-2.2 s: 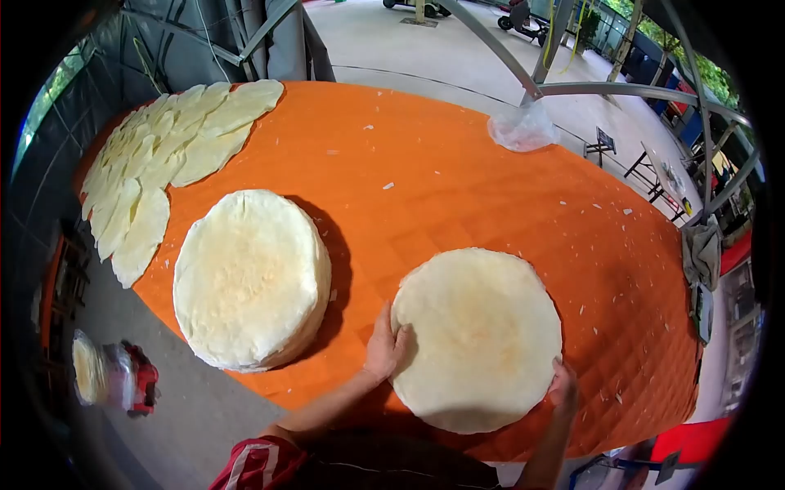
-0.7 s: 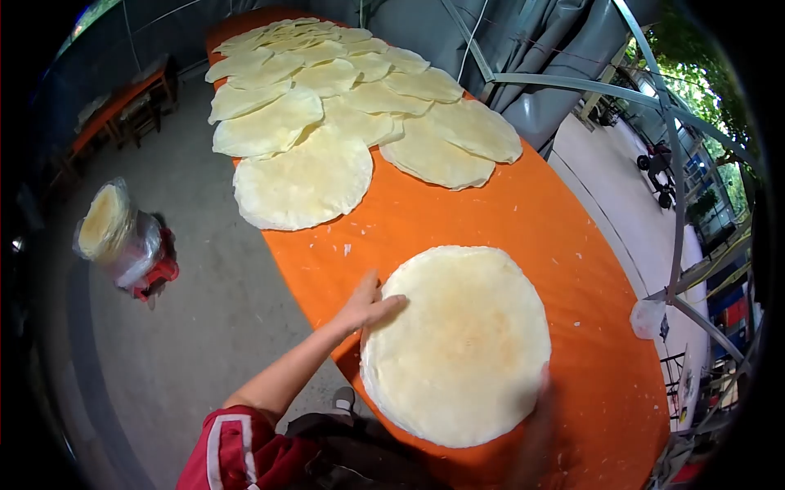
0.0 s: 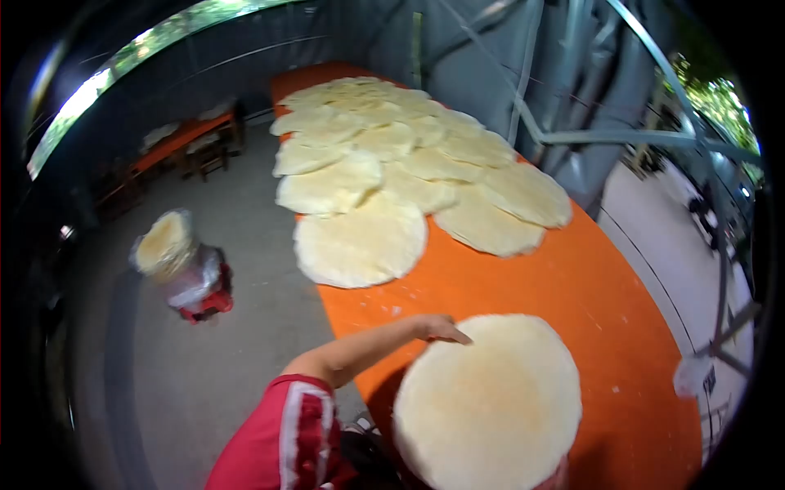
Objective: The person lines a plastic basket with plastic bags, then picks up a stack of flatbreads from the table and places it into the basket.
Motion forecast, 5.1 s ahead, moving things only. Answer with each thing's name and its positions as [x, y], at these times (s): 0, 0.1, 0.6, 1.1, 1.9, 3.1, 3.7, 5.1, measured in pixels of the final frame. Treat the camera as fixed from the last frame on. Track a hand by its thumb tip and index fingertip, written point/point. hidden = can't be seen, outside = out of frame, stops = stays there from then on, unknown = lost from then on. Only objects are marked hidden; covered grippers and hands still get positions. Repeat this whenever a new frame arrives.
thin stack of flatbreads: [488, 402] [490, 398] [492, 408] [488, 407] outside outside stops
tall stack of flatbreads: [486, 407] [484, 401] [487, 409] [482, 413] outside outside stops
left hand: [470, 345]/[459, 342] [463, 345]/[464, 343] [458, 350]/[477, 342] [459, 345]/[462, 357] [469, 483]/[475, 480] unknown
right hand: [557, 450]/[553, 443] [549, 442]/[546, 437] [532, 481]/[527, 479] [537, 466]/[533, 459] outside unknown

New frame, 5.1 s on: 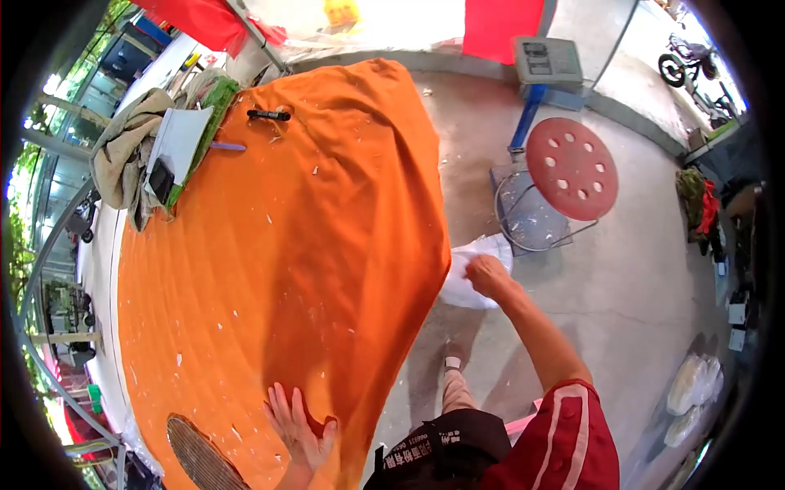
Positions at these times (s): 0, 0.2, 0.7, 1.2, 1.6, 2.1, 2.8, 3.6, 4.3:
clear plastic bag: [472, 272] [530, 301] outside outside hidden hidden hidden outside hidden
left hand: [333, 421]/[295, 392] [328, 425]/[292, 401] outside outside unknown
right hand: [467, 276]/[472, 279] [571, 368]/[572, 365] outside outside unknown

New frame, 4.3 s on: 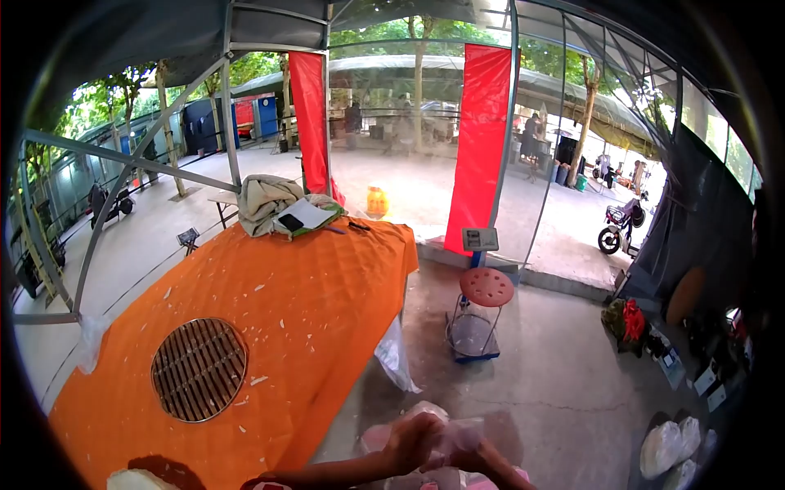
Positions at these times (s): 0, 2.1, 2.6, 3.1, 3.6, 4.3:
clear plastic bag: [435, 443] hidden hidden [485, 456] [497, 448] [531, 488]

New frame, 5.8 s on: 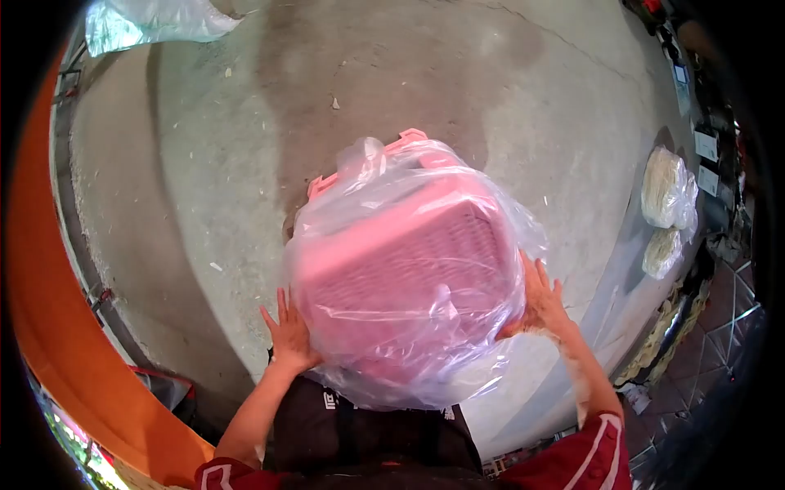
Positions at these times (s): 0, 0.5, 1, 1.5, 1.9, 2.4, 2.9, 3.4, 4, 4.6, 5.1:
pink plastic stool: [405, 269] [405, 269] [402, 265] [404, 265] [386, 76] [377, 14] [376, 23] [394, 42] stops
clear plastic bag: [415, 276] [403, 267] [403, 266] [406, 253] [388, 93] [373, 39] [371, 43] [398, 51] stops
left hand: [326, 353]/[302, 301] [341, 327]/[331, 311] [322, 311]/[316, 300] [376, 351]/[336, 313] [250, 61]/[255, 53] outside outside [124, 23]/[86, 51] unknown
right hand: [503, 337]/[523, 256] [483, 299]/[496, 266] [487, 261]/[499, 242] [491, 300]/[504, 260] [513, 128]/[502, 128] outside outside outside unknown

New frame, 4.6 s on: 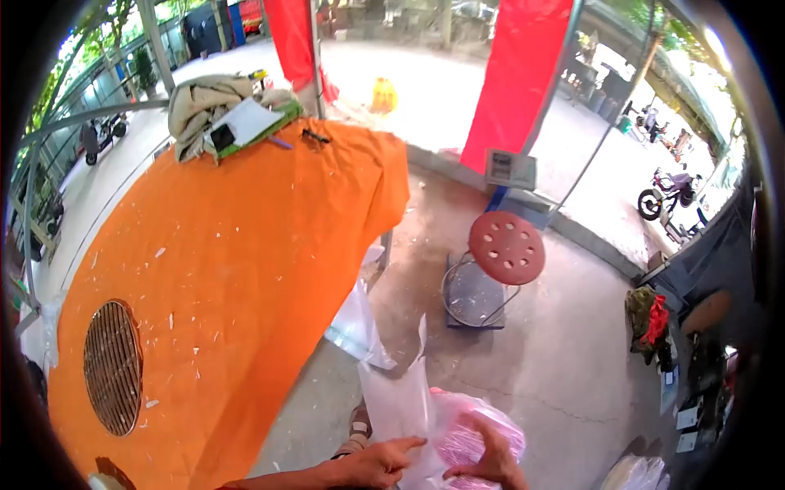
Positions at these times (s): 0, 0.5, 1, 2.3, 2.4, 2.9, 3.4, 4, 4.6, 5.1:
clear plastic bag: [400, 404] outside outside outside outside outside [401, 467] [455, 443] [431, 389] [453, 405]
left hand: [400, 476]/[395, 474] outside unknown
right hand: [446, 468]/[467, 419] outside outside outside outside outside outside/[469, 480] [567, 458]/[564, 456] [627, 389]/[624, 393] [670, 380]/[665, 381]

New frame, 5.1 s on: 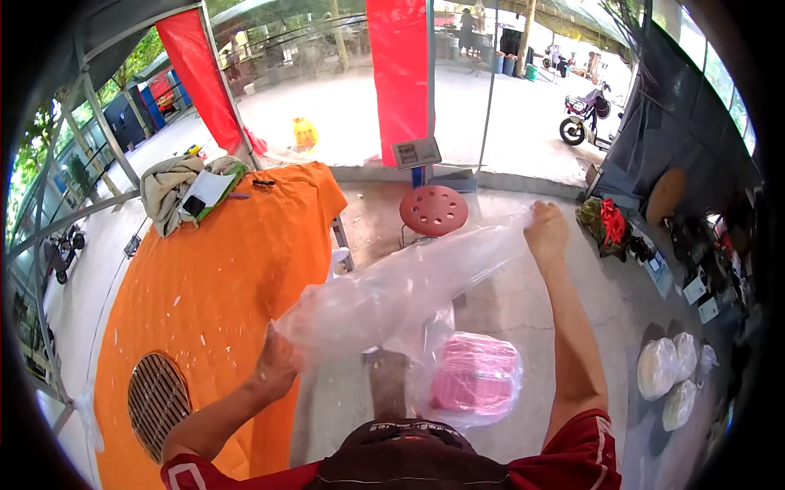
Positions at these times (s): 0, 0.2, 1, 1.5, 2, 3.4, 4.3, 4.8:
clear plastic bag: [399, 294] [409, 291] [413, 297] [495, 219] [483, 346] [488, 330] [476, 358] [471, 366]
left hand: [320, 362]/[325, 334] [307, 381]/[317, 350] [413, 406]/[420, 362] [367, 307]/[374, 278] [422, 396]/[407, 379] [427, 326]/[440, 296] [440, 340]/[431, 337] [444, 331]/[440, 331]
right hand: [528, 210]/[527, 214] [540, 194]/[539, 194] [494, 208]/[495, 200] [552, 292]/[543, 281] [543, 353]/[541, 358] [562, 341]/[557, 323] [513, 356]/[519, 348] [514, 346]/[516, 350]

